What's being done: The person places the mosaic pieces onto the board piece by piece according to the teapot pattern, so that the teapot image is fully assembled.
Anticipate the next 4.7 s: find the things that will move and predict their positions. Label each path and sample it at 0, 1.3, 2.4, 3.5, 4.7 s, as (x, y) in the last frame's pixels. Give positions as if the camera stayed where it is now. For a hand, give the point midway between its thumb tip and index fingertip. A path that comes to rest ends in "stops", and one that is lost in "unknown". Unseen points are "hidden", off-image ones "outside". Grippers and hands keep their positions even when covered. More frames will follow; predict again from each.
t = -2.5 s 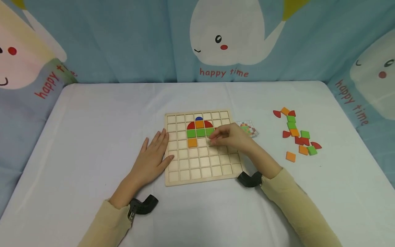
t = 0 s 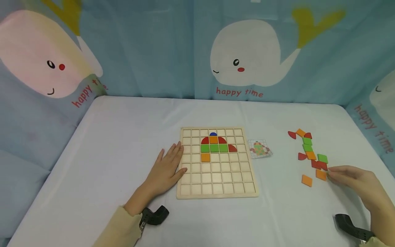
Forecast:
green square tile: hidden (335, 174) (332, 175) (329, 165) (260, 143)
right hand: (329, 171) (336, 174) (333, 177) (329, 164) (259, 141)

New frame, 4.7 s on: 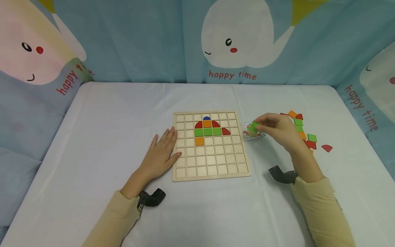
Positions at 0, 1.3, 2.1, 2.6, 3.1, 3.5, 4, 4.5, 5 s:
green square tile: (254, 128) (213, 138) (209, 139) stops
right hand: (252, 125) (211, 135) (208, 136) (209, 136) (214, 137) (228, 142) (246, 148) (265, 149) (284, 147)

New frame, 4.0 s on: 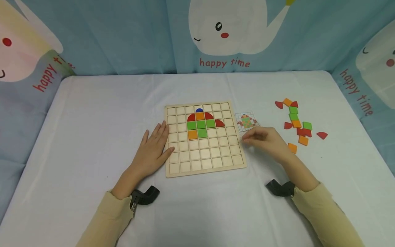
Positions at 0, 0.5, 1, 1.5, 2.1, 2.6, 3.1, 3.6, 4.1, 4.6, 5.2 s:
right hand: (241, 141) (260, 141) (280, 138) (291, 138) (294, 142) (291, 146) (291, 148) (288, 148) (286, 147) stops

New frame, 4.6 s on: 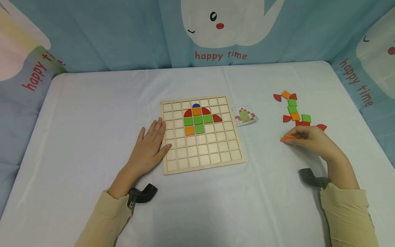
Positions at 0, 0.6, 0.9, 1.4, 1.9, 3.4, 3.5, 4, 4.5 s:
orange square tile: (288, 138) (287, 138) (281, 135) (253, 128) (229, 126) (210, 126) stops
right hand: (285, 140) (285, 139) (278, 136) (250, 130) (226, 127) (206, 126) (206, 126) (205, 125) (202, 127)

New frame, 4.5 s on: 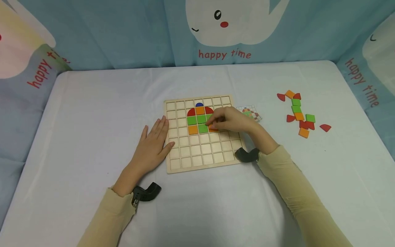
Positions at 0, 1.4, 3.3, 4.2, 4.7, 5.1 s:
right hand: (205, 126) (239, 139) (295, 118) (288, 120) (285, 120) (282, 121)

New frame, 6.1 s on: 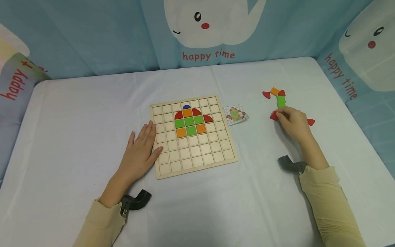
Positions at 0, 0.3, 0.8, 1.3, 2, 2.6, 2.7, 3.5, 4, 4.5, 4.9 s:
red quarter-circle tile: (274, 116) (273, 117) (273, 115) (262, 108) (233, 107) (222, 122) (221, 124) stops
right hand: (274, 113) (273, 114) (274, 113) (261, 106) (232, 104) (219, 121) (218, 122) (218, 124) (217, 124) (219, 121) (230, 120)

